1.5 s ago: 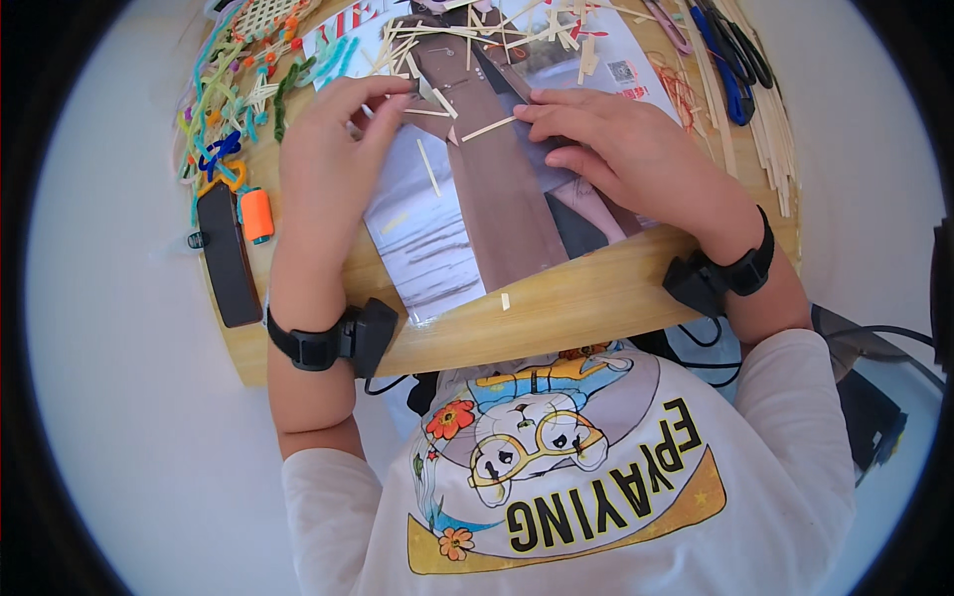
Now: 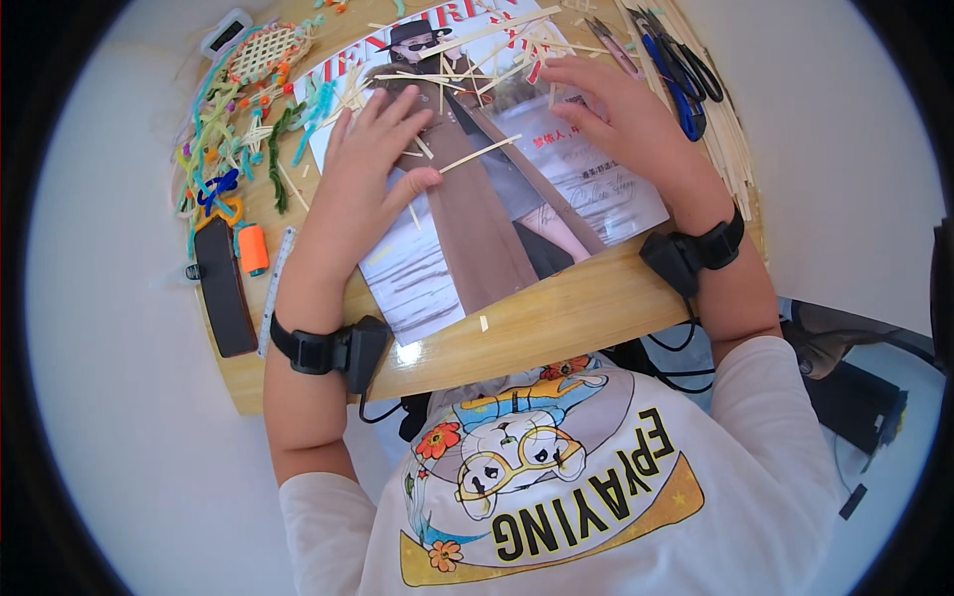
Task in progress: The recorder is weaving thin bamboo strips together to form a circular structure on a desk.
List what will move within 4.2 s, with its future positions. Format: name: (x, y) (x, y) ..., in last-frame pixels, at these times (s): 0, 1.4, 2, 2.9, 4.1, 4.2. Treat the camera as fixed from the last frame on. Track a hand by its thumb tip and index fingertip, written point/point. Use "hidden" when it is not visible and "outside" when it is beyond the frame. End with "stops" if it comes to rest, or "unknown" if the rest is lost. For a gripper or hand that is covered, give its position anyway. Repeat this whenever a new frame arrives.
thin bamboo strip: (480, 153) (480, 153) (480, 153) (485, 176) (502, 174) (502, 174)
thin bamboo strip: hidden hidden (466, 125) (491, 154) (501, 169) (501, 169)
left hand: (431, 173)/(427, 112) (393, 129)/(376, 134) (413, 146)/(409, 139) (435, 173)/(440, 161) (446, 195)/(451, 183) (446, 195)/(451, 183)
right hand: (556, 114)/(541, 75) (418, 85)/(423, 72) (511, 122)/(495, 112) (531, 209)/(513, 187) (552, 173)/(547, 160) (552, 174)/(548, 160)

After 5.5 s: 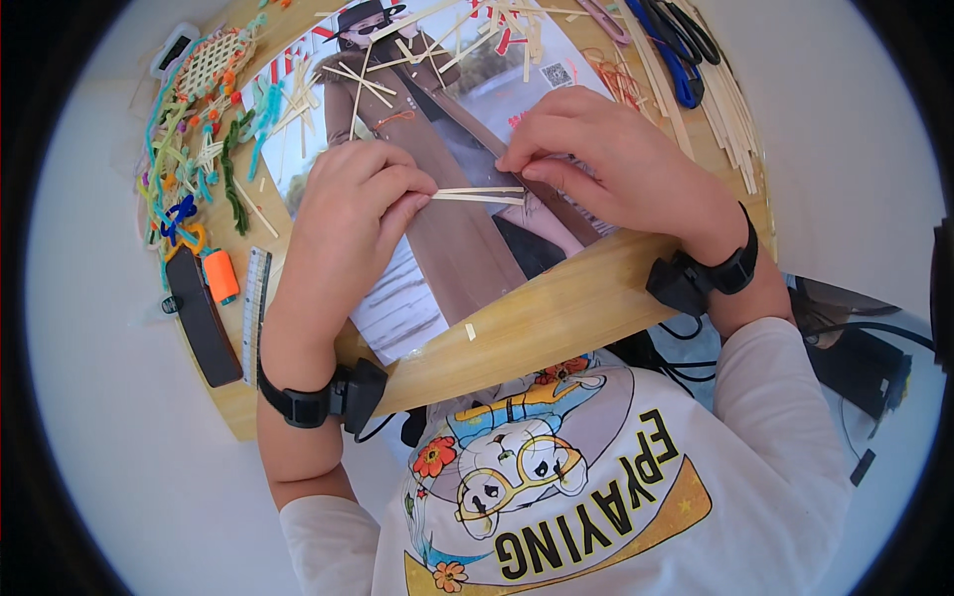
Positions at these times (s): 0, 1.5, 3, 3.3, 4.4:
thin bamboo strip: (479, 198) (462, 181) (466, 172) (468, 170) (463, 156)
thin bamboo strip: (480, 191) (462, 178) (475, 129) (464, 134) (455, 136)
left hand: (420, 199)/(418, 189) (408, 186)/(405, 178) (419, 179)/(424, 156) (407, 184)/(412, 174) (279, 145)/(275, 127)
right hand: (532, 173)/(521, 163) (532, 208)/(527, 194) (522, 200)/(515, 184) (533, 178)/(527, 164) (534, 146)/(523, 129)

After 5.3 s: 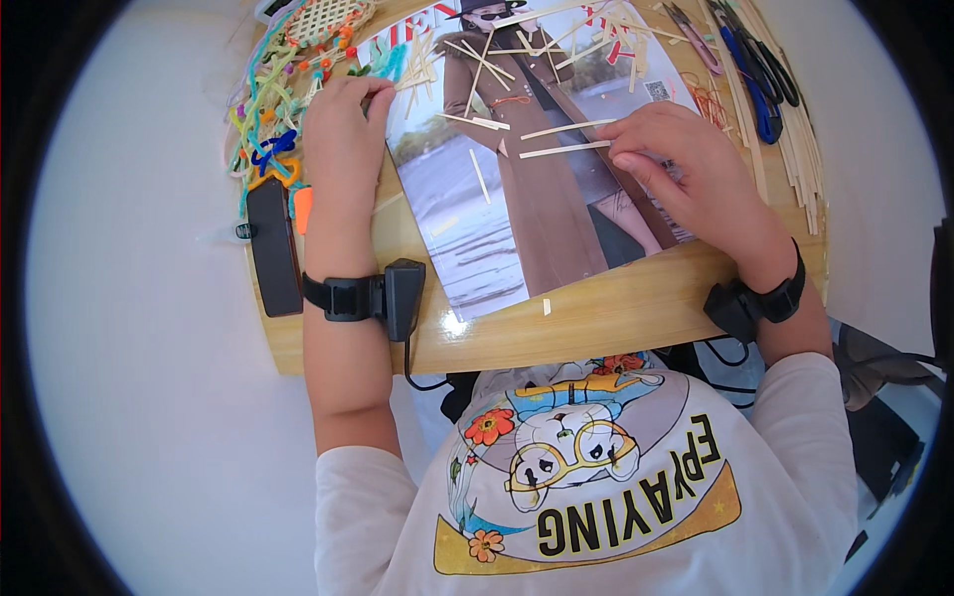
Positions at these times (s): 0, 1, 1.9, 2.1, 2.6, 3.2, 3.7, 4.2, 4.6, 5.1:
thin bamboo strip: (410, 85) (438, 75) (544, 146) (571, 169) (570, 174) (570, 174) (570, 174) (573, 173) (578, 168) (569, 171)
left hand: (388, 94)/(379, 89) (411, 86)/(405, 74) (446, 116)/(439, 107) (524, 176)/(523, 165) (517, 168)/(517, 151) (480, 149)/(471, 114) (511, 171)/(503, 160) (517, 182)/(502, 165) (524, 184)/(506, 164) (520, 187)/(508, 158)
right hand: (628, 161)/(620, 150) (628, 166)/(621, 155) (638, 137)/(634, 122) (644, 129)/(639, 116) (631, 145)/(627, 127) (621, 168)/(612, 134) (619, 172)/(616, 143) (624, 162)/(627, 149) (622, 165)/(621, 150) (622, 196)/(608, 174)

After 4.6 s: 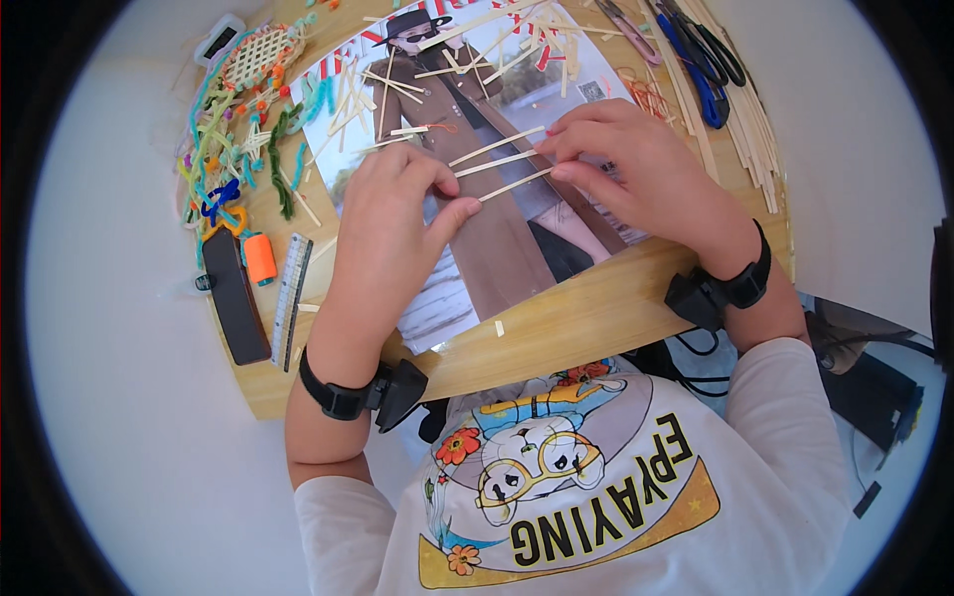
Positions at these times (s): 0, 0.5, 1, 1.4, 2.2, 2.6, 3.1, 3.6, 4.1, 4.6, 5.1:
thin bamboo strip: hidden hidden hidden hidden hidden hidden hidden (358, 118) (357, 118) (397, 165) (520, 200)
teal pipe cleaner: (325, 95) (325, 95) (325, 95) (325, 95) hidden hidden (359, 71) stops
left hand: (464, 206)/(443, 189) (460, 210)/(445, 183) (453, 199)/(435, 179) (344, 140)/(327, 123) (350, 83)/(330, 88) (341, 65)/(328, 81) (331, 81)/(327, 81) (342, 82)/(343, 96) (331, 86)/(336, 96) (380, 136)/(381, 143) (505, 218)/(504, 199)
right hand: (560, 174)/(559, 158) (564, 205)/(547, 185) (555, 204)/(559, 188) (556, 195)/(552, 176) (556, 198)/(554, 180) (552, 201)/(561, 184) (551, 203)/(553, 184) (553, 205)/(557, 188) (553, 205)/(555, 187) (560, 169)/(563, 152) (548, 186)/(538, 164)

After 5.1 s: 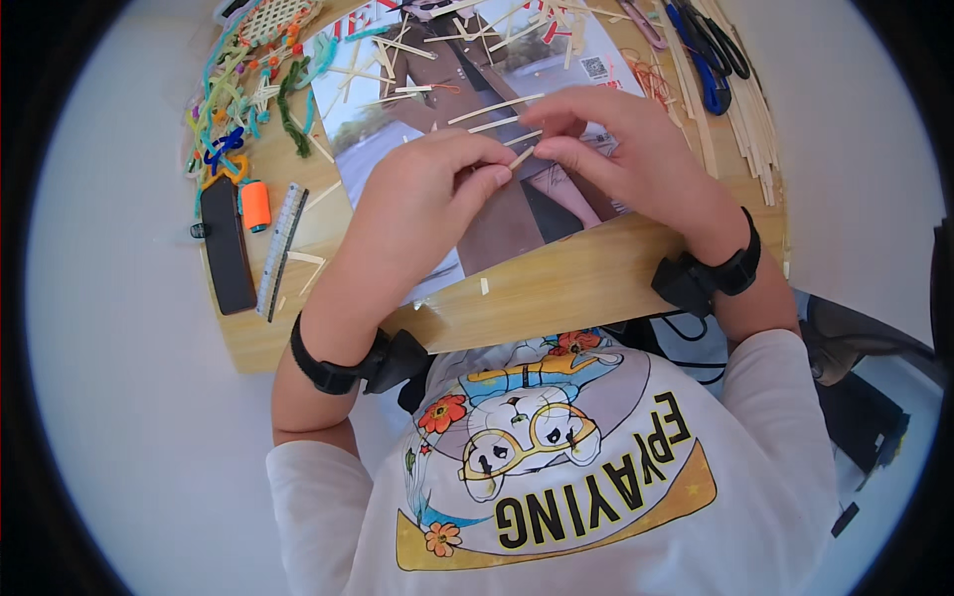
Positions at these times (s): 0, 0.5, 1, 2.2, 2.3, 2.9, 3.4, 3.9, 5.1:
left hand: (498, 177)/(500, 160) (511, 178)/(512, 158) (473, 197)/(467, 177) (469, 183)/(462, 177) (469, 184)/(463, 177) (426, 140)/(422, 130) (349, 104)/(347, 93) (361, 114)/(353, 109) (357, 67)/(354, 64)
right hand: (543, 149)/(535, 128) (540, 168)/(529, 148) (547, 152)/(537, 141) (556, 135)/(554, 124) (556, 135)/(554, 124) (565, 113)/(556, 102) (606, 58)/(603, 50) (602, 64)/(598, 56) (590, 76)/(585, 70)

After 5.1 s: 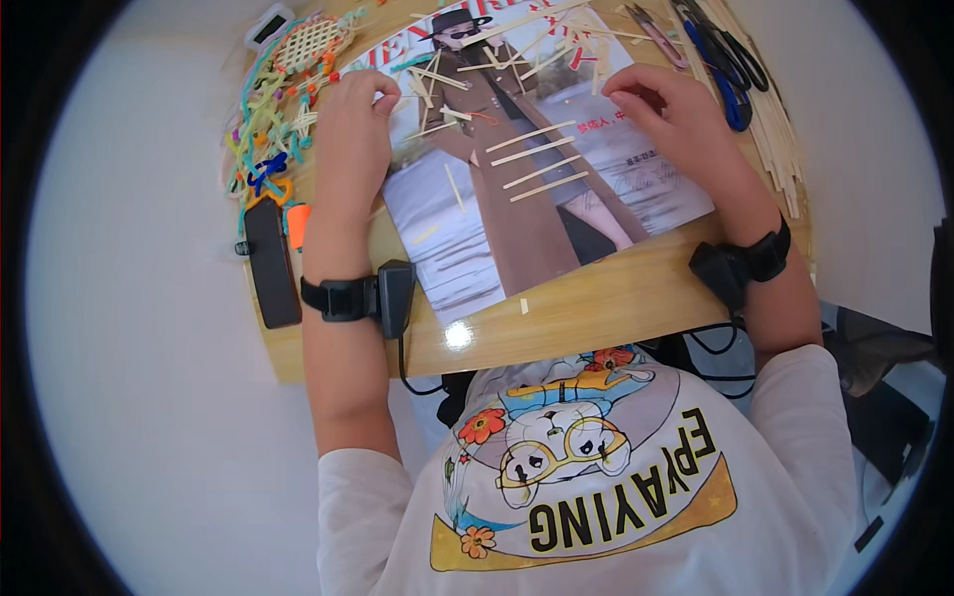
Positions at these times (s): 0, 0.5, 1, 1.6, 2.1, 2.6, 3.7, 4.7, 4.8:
thin bamboo strip: (405, 97) (505, 133) (459, 139) (479, 168) (481, 161) (491, 170) (511, 190) stops
left hand: (394, 95)/(391, 92) (481, 155)/(488, 130) (453, 142)/(454, 119) (478, 182)/(474, 159) (477, 181)/(476, 169) (489, 186)/(486, 176) (498, 235)/(507, 136) (520, 244)/(507, 129) (520, 245)/(508, 128)
right hand: (617, 99)/(612, 94) (601, 115)/(592, 102) (562, 222)/(535, 138) (570, 251)/(540, 150) stops

